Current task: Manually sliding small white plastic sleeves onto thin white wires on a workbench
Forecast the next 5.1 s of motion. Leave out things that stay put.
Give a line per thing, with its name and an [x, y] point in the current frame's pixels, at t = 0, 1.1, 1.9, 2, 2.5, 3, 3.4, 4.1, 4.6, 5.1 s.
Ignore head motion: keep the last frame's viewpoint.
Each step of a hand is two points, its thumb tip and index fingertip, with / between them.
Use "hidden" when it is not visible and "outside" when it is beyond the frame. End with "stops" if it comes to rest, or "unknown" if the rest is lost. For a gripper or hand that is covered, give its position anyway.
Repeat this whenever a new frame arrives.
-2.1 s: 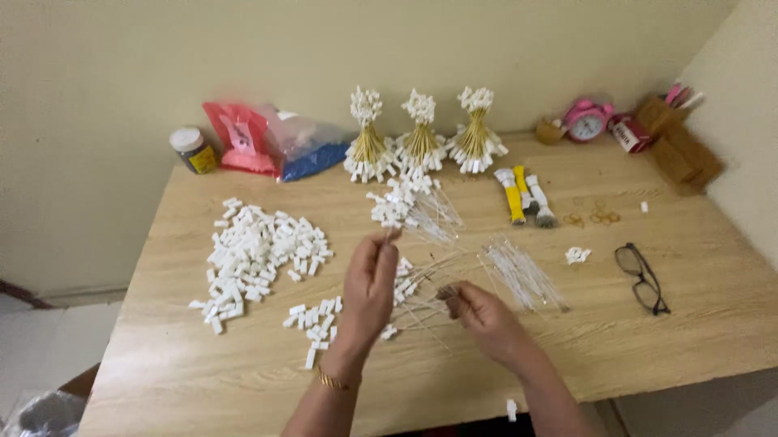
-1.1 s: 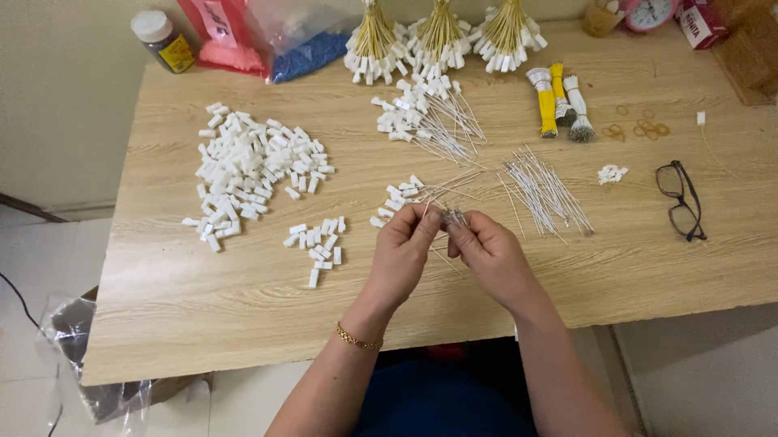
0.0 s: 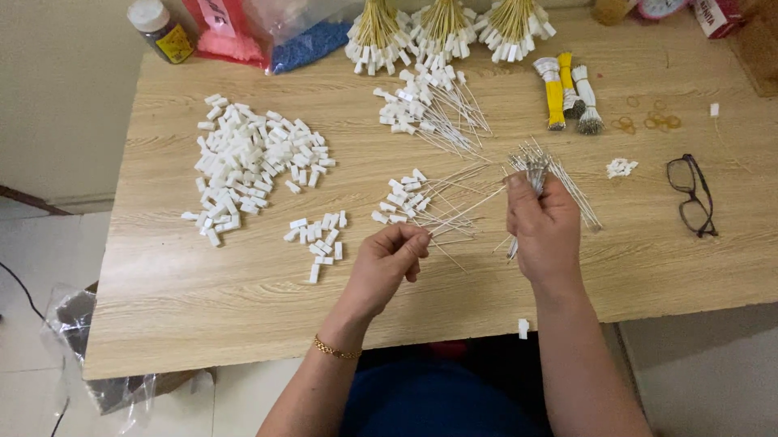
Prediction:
bunch of thin white wires: [532, 174] [456, 212] [469, 215] [468, 215] [459, 220] [454, 224] [445, 232] [438, 231] [519, 176] [452, 212]
small white plastic sleeve: hidden hidden [370, 211] [385, 209] [408, 215] [410, 224] [410, 227] [416, 229] [385, 204] hidden
left hand: [426, 237]/[427, 237] [342, 224]/[329, 213] [374, 221]/[368, 211] [396, 221]/[388, 209] [407, 224]/[406, 213] [404, 232]/[406, 224] [402, 227]/[399, 226] [412, 227]/[405, 229] [392, 210]/[384, 194] [344, 231]/[341, 224]
right hand: [514, 176]/[508, 186] [444, 221]/[440, 221] [443, 218]/[443, 216] [443, 220]/[444, 216] [438, 219]/[435, 214] [440, 229]/[437, 223] [431, 237]/[433, 231] [430, 237]/[431, 234] [511, 177]/[513, 189] [445, 211]/[446, 234]

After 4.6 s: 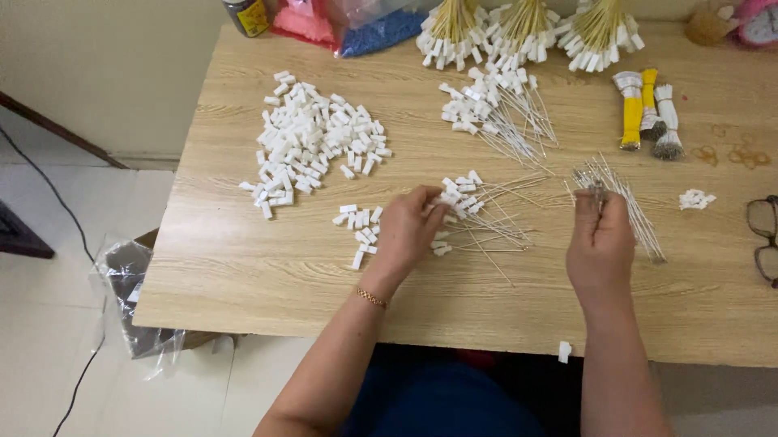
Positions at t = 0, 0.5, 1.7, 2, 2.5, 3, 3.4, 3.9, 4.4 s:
bunch of thin white wires: [596, 194] [516, 221] [519, 230] [516, 231] [515, 232] [500, 238] [506, 231] [491, 232] [539, 213]
left hand: [447, 210]/[441, 192] [393, 223]/[390, 215] [463, 214]/[468, 206] [455, 209]/[464, 205] [458, 214]/[467, 201] [463, 214]/[467, 205] [460, 214]/[461, 205] [464, 217]/[463, 207] [469, 211]/[471, 202]
right hand: [588, 195]/[585, 207] [509, 219]/[506, 243] [495, 231]/[497, 230] [492, 231]/[497, 228] [496, 232]/[501, 230] [486, 237]/[492, 231] [491, 230]/[500, 228] [488, 232]/[489, 232] [536, 209]/[522, 218]

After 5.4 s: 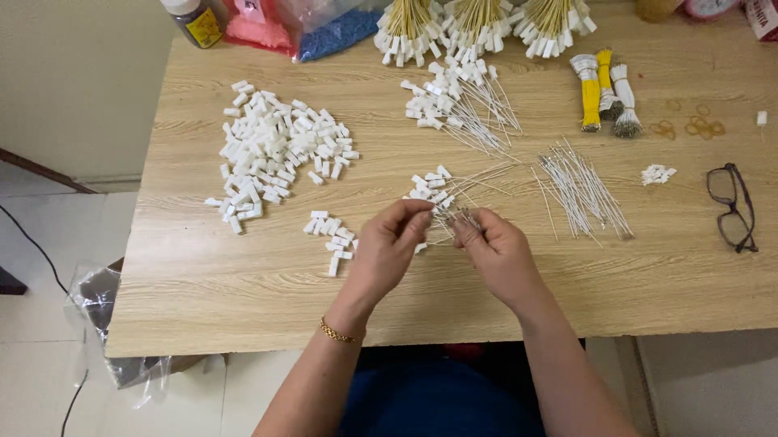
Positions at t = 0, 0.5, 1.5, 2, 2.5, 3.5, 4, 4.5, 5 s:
small white plastic sleeve: [434, 211] [441, 218] [445, 216] [445, 219] [445, 217] [427, 218] [426, 221] [435, 227] [436, 229]
left hand: [427, 218]/[432, 207] [435, 220]/[440, 215] [437, 213]/[442, 214] [437, 218]/[442, 218] [438, 216]/[442, 217] [418, 203]/[435, 204] [415, 204]/[429, 213] [434, 215]/[439, 228] [433, 214]/[437, 231]
right hand: [458, 220]/[451, 225] [451, 223]/[452, 233] [455, 217]/[457, 231] [451, 222]/[455, 229] [456, 218]/[458, 231] [454, 224]/[455, 220] [452, 226]/[460, 228] [445, 237]/[457, 239] [445, 234]/[449, 236]

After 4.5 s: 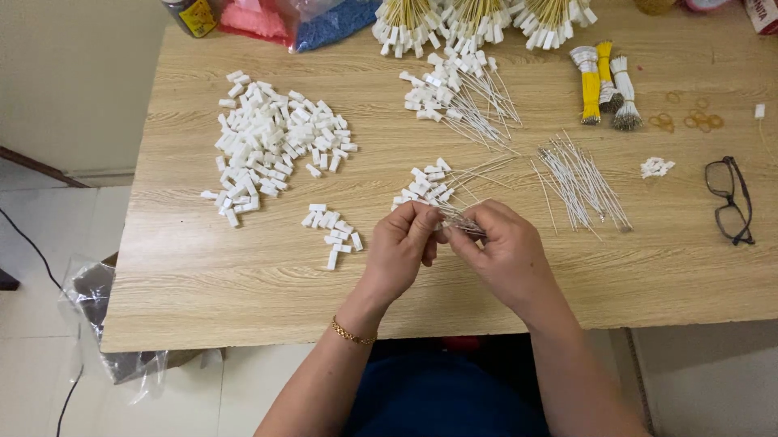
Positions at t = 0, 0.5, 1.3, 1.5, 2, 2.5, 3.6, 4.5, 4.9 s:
bunch of thin white wires: [463, 223] [456, 222] [447, 208] [467, 190] [470, 206] [452, 221] [468, 219] [455, 222] [451, 217]
left hand: [436, 209]/[441, 222] [435, 208]/[439, 225] [421, 208]/[407, 198] [373, 248]/[358, 226] [381, 239]/[385, 237] [425, 230]/[426, 217] [431, 223]/[428, 205] [432, 231]/[432, 213] [435, 230]/[435, 212]
right hand: [448, 231]/[460, 233] [447, 228]/[451, 231] [442, 215]/[443, 219] [466, 193]/[464, 201] [457, 205]/[459, 211] [443, 222]/[440, 228] [448, 224]/[450, 222] [442, 231]/[445, 228] [445, 226]/[447, 225]

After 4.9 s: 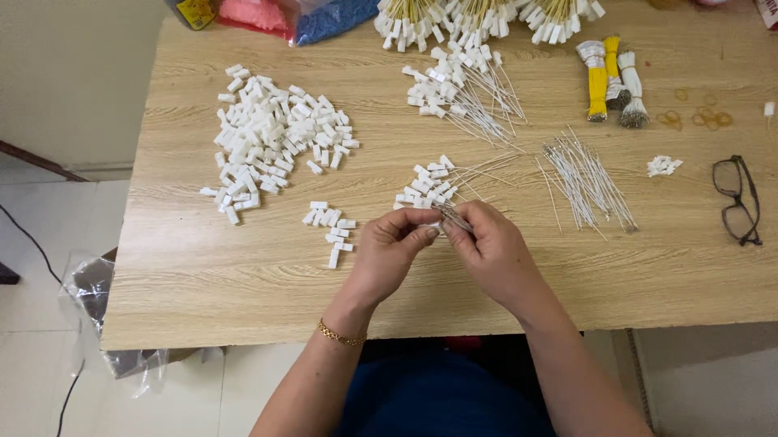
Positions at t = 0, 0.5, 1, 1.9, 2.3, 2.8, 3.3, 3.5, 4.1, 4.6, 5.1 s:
bunch of thin white wires: [455, 217] [560, 185] [471, 211] [464, 217] [463, 217] [460, 214] [458, 216] [455, 212] [466, 216] stops
small white plastic sleeve: [333, 259] [333, 259] [366, 244] [436, 213] [436, 211] [432, 210] [432, 212] [432, 212] [420, 207] [418, 205] [426, 209]
left hand: [437, 230]/[438, 212] [427, 208]/[432, 199] [341, 264]/[329, 254] [434, 213]/[438, 211] [435, 212]/[437, 214] [426, 209]/[430, 208] [425, 211]/[430, 214] [426, 210]/[432, 215] [412, 206]/[419, 194] [411, 203]/[415, 191] [416, 209]/[417, 196]
right hand: [448, 227]/[450, 226] [543, 181]/[531, 183] [458, 211]/[458, 222] [444, 217]/[443, 215] [444, 220]/[445, 216] [450, 212]/[447, 226] [443, 218]/[448, 226] [446, 213]/[447, 233] [446, 215]/[446, 219] stops

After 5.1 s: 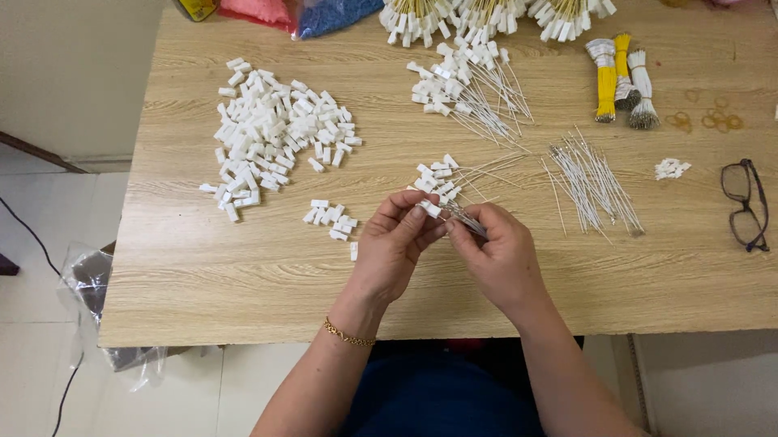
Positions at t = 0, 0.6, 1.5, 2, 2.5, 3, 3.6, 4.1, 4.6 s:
bunch of thin white wires: [469, 221] [464, 219] [502, 194] [478, 213] [473, 219] [473, 218] [474, 222] [466, 225] [464, 226]
small white plastic sleeve: [353, 250] [353, 250] hidden hidden [438, 216] [441, 215] [426, 213] [425, 211] [431, 217]
left hand: [421, 209]/[421, 196] [425, 212]/[424, 201] [384, 236]/[373, 216] [393, 241]/[396, 227] [431, 215]/[435, 220] [435, 216]/[438, 220] [415, 205]/[425, 195] [412, 199]/[417, 208] [421, 202]/[420, 215]
right hand: [450, 222]/[454, 224] [452, 215]/[450, 221] [501, 196]/[492, 201] [472, 212]/[467, 220] [461, 218]/[459, 223] [457, 217]/[456, 218] [453, 220]/[456, 222] [451, 229]/[454, 228] [449, 231]/[453, 227]

